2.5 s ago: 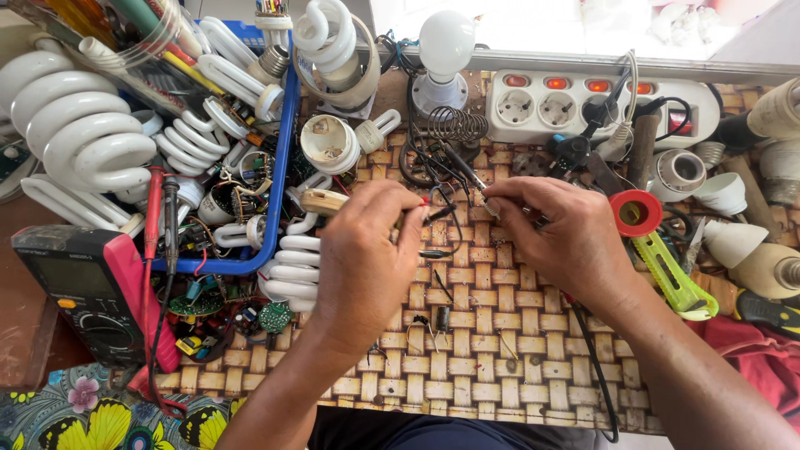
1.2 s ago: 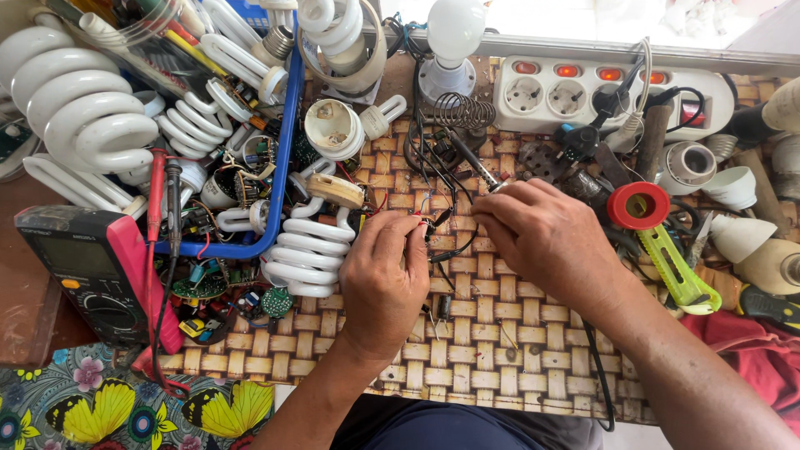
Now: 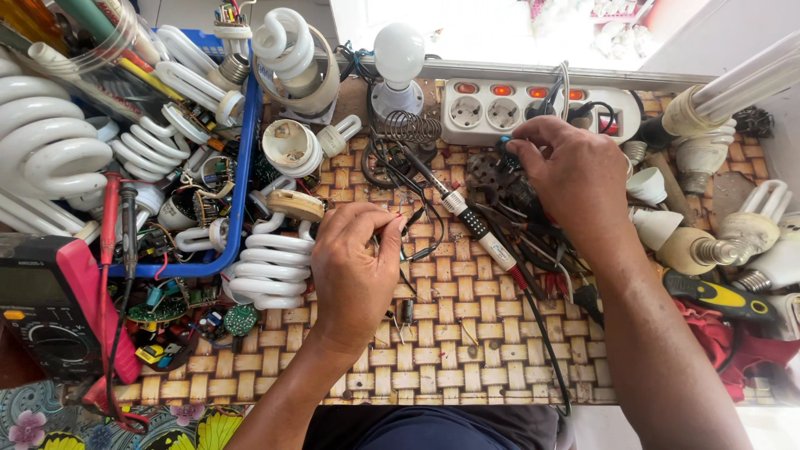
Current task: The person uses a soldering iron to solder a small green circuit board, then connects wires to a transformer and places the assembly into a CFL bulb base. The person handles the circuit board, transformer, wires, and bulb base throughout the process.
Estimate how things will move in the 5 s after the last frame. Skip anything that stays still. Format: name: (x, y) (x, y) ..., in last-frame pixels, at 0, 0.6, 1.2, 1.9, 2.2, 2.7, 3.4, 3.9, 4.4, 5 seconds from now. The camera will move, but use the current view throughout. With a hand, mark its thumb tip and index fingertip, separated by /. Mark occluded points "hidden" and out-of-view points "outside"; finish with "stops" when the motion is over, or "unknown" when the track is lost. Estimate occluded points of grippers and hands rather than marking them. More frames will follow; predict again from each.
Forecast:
small green circuit board with teal capacitor: (390, 238) (416, 239) (427, 230) (421, 229) (422, 230) (420, 231) (396, 236) (374, 245) (370, 244) (362, 226)
red solder spool: (558, 190) (558, 190) (558, 190) (558, 190) (558, 190) (552, 191) (617, 217) (624, 212) stops
black power plug: (531, 146) (535, 112) (531, 94) (510, 112) stops
black test leads with alligator clips: (415, 217) (429, 210) (440, 204) (437, 201) (436, 202) (434, 205) (418, 208) (390, 218) stops
left hand: (399, 216)/(397, 219) (419, 208)/(415, 213) (426, 199)/(426, 203) (424, 195)/(423, 199) (425, 201)/(422, 204) (426, 201)/(423, 204) (401, 205)/(399, 207) (372, 219)/(370, 217) (370, 214)/(368, 220) (379, 201)/(373, 207)
right hand: (515, 145)/(518, 135) (535, 101)/(538, 86) (531, 86)/(534, 69) (508, 97)/(505, 92) (499, 113)/(496, 109) (545, 173)/(547, 164) (596, 174)/(602, 153) (445, 187)/(439, 183) (410, 199)/(405, 193) (401, 187)/(397, 182)

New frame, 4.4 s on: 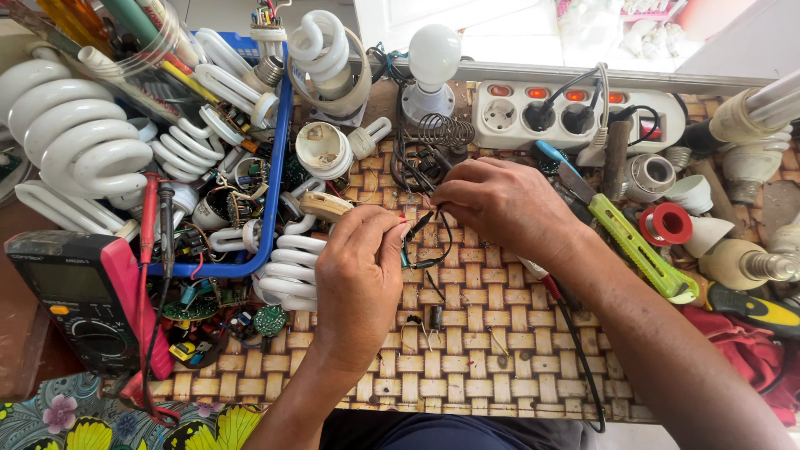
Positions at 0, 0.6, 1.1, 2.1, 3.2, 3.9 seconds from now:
small green circuit board with teal capacitor: (402, 250) (395, 231) (400, 236) hidden (389, 234) (406, 227)
black test leads with alligator clips: (421, 222) (425, 220) (427, 221) (431, 222) (428, 214) (439, 209)
left hand: (404, 220)/(401, 226) (412, 207)/(406, 213) (418, 214)/(411, 214) (423, 217)/(418, 219) (409, 205)/(406, 210) (426, 202)/(424, 210)
right hand: (442, 205)/(437, 199) (435, 193)/(431, 188) (440, 197)/(438, 195) (441, 200)/(437, 195) (461, 203)/(461, 200) (553, 112)/(545, 102)

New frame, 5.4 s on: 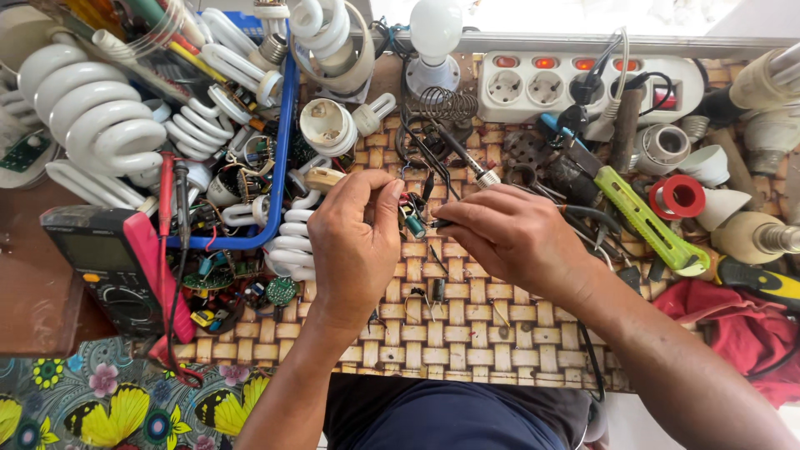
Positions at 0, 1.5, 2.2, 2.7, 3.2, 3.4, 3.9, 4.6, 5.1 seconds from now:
small green circuit board with teal capacitor: (410, 215) (443, 166) (432, 177) (453, 197) (454, 202) (446, 202) (439, 202) (397, 242) (397, 242)
spiral CFL bulb with tan base: (295, 233) (295, 233) (295, 233) (295, 233) (295, 233) (295, 233) (295, 233) (308, 207) (315, 205)
black test leads with alligator clips: (438, 221) (438, 253) stops
left hand: (395, 177)/(396, 188) (423, 187)/(424, 136) (399, 177)/(423, 153) (419, 188)/(440, 169) (415, 205)/(429, 188) (412, 212)/(414, 188) (408, 226)/(397, 192) (330, 201)/(300, 192) (333, 216)/(303, 197)
right hand: (442, 226)/(434, 211) (451, 192)/(453, 182) (471, 179)/(459, 154) (459, 186)/(450, 174) (485, 193)/(469, 175) (452, 204)/(447, 191) (433, 218)/(434, 198) (368, 218)/(359, 197) (351, 217)/(330, 208)

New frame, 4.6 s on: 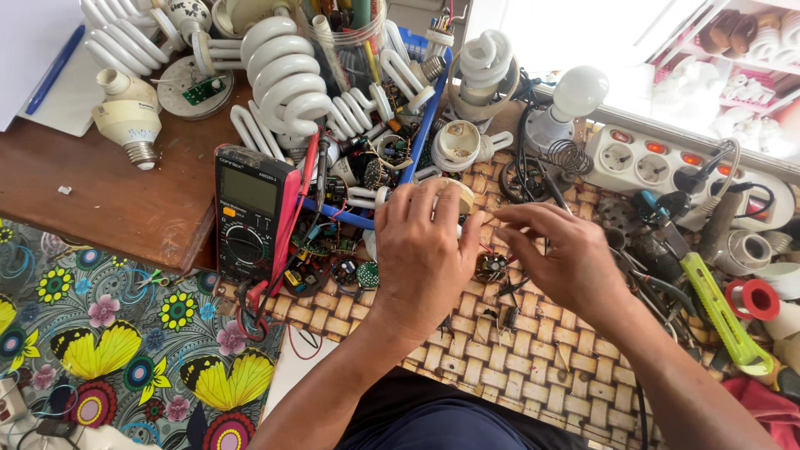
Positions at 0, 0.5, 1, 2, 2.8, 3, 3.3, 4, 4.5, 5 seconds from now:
spiral CFL bulb with tan base: (444, 210) (438, 210) (435, 207) (431, 224) stops
circuit board with yellow transformer: hidden hidden hidden hidden (378, 141) (428, 167) (468, 197) (513, 223) (529, 230) (544, 222)
left hand: (482, 212)/(461, 196) (468, 224)/(449, 201) (456, 210)/(439, 208) (362, 218)/(347, 205) (364, 203)/(346, 183) (401, 196)/(379, 158) (447, 212)/(447, 180) (499, 235)/(488, 205) (512, 252)/(502, 220) (503, 232)/(498, 201)
right hand: (498, 236)/(494, 215) (474, 230)/(460, 217) (456, 191)/(450, 185) (337, 206)/(331, 170) (390, 168)/(379, 118) (442, 188)/(425, 145) (493, 223)/(471, 173) (515, 274)/(512, 214) (533, 282)/(537, 195) (526, 257)/(537, 196)

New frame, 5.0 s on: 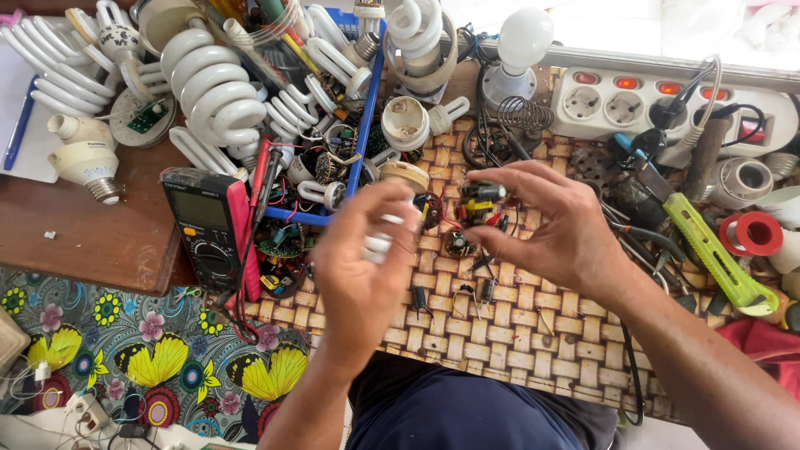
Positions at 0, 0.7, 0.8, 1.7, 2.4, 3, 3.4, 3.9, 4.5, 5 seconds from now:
spiral CFL bulb with tan base: (391, 210) (401, 207) (402, 206) (405, 253) (407, 249) (397, 253) (396, 248) (397, 249) (398, 243) (400, 234)
circuit board with yellow transformer: (481, 202) (478, 186) (481, 184) (441, 237) (446, 237) (431, 240) (422, 238) (424, 239) (428, 232) (432, 218)
left hand: (428, 224)/(417, 193) (434, 186)/(381, 178) (428, 189)/(380, 182) (454, 283)/(425, 216) (439, 266)/(433, 215) (432, 265)/(427, 218) (418, 262)/(424, 217) (420, 264)/(421, 216) (420, 258)/(424, 212) (426, 243)/(430, 202)
right hand: (467, 242)/(470, 176) (469, 214)/(474, 162) (472, 217)/(476, 161) (443, 270)/(429, 214) (452, 271)/(438, 214) (463, 252)/(443, 208) (462, 248)/(442, 226) (455, 249)/(449, 231) (457, 241)/(454, 229) (475, 224)/(461, 225)

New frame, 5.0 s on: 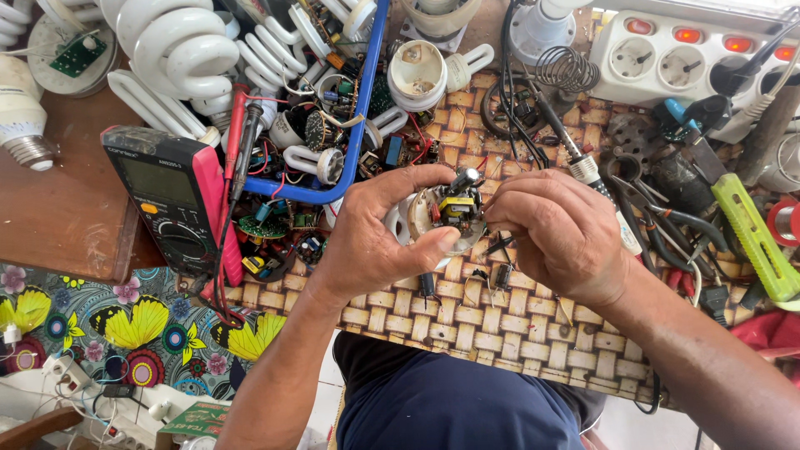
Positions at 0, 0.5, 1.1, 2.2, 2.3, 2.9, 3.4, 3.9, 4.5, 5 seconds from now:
spiral CFL bulb with tan base: (418, 222) (417, 220) (414, 221) (419, 220) (417, 219) (430, 215) (430, 215) (435, 227) (387, 219) (381, 213)
circuit board with yellow transformer: (458, 202) (457, 197) (455, 196) (461, 196) (457, 194) (470, 202) (468, 196) (478, 211) (500, 211) (497, 203)
left hand: (449, 233)/(453, 180) (447, 228)/(452, 174) (438, 223)/(452, 174) (449, 227)/(459, 181) (446, 223)/(456, 177) (460, 231)/(463, 182) (461, 226)/(458, 176) (487, 243)/(464, 188) (514, 227)/(481, 181) (504, 221)/(478, 181)
right hand: (517, 216)/(493, 212) (511, 227)/(489, 206) (482, 209)/(490, 198) (495, 208)/(492, 203) (489, 205)/(494, 204) (492, 222)/(496, 207) (514, 194)/(507, 198) (544, 209)/(541, 204) (509, 245)/(506, 222) (509, 211)/(514, 203)

